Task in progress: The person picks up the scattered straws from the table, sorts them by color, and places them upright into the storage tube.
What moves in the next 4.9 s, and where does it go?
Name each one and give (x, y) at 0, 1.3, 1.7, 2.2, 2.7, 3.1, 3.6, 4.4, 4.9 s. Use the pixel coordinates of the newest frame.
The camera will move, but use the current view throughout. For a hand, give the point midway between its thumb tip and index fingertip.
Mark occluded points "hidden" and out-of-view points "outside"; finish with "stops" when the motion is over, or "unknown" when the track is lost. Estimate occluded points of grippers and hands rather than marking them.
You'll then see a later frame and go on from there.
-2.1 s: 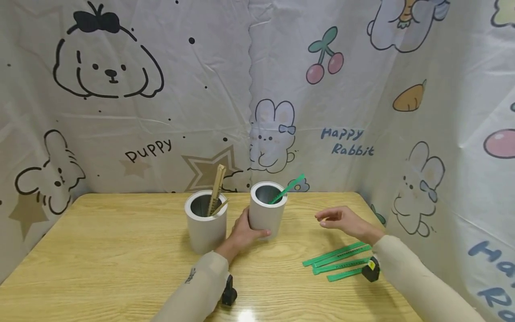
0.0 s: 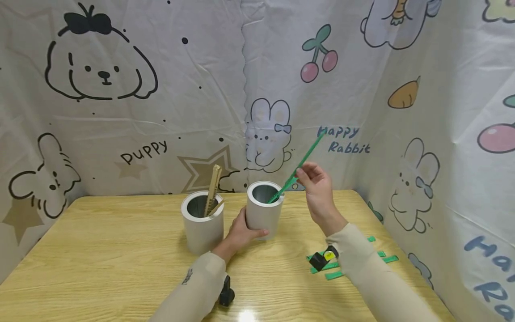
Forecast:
green wrapped straw: (302, 164) (251, 192) stops
green wrapped straw: (335, 250) (342, 249) (336, 246) (316, 196) (286, 159) (276, 192) stops
green wrapped straw: (335, 265) (335, 265) (335, 265) (335, 265) (335, 265) (335, 265) (335, 265) (349, 261) (346, 257)
right hand: (295, 169) (336, 245) (333, 242) (313, 198) (285, 167) (284, 188) (326, 224) (341, 258) (340, 253)

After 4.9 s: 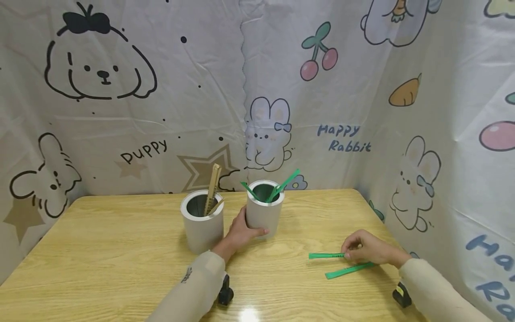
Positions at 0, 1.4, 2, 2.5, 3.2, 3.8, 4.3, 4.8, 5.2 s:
green wrapped straw: (344, 256) (302, 164) (257, 191) stops
green wrapped straw: (360, 267) (360, 267) (360, 267) (360, 267) (357, 262) (334, 224) (310, 171) (295, 159) (287, 177)
right hand: (341, 252) (294, 173) (297, 201) (340, 249) (352, 264) (331, 221) (310, 168) (294, 158) (285, 178)

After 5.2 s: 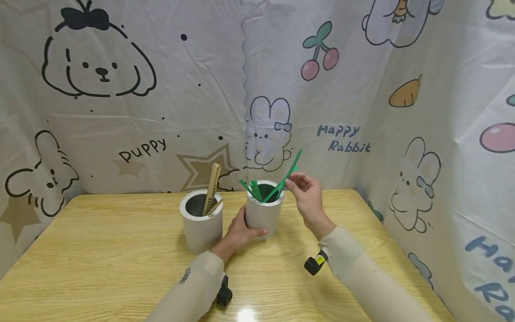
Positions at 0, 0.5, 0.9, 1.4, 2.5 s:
green wrapped straw: (287, 177) (278, 182) (262, 183) stops
right hand: (285, 178) (276, 188) (279, 191) (287, 195) (292, 207)

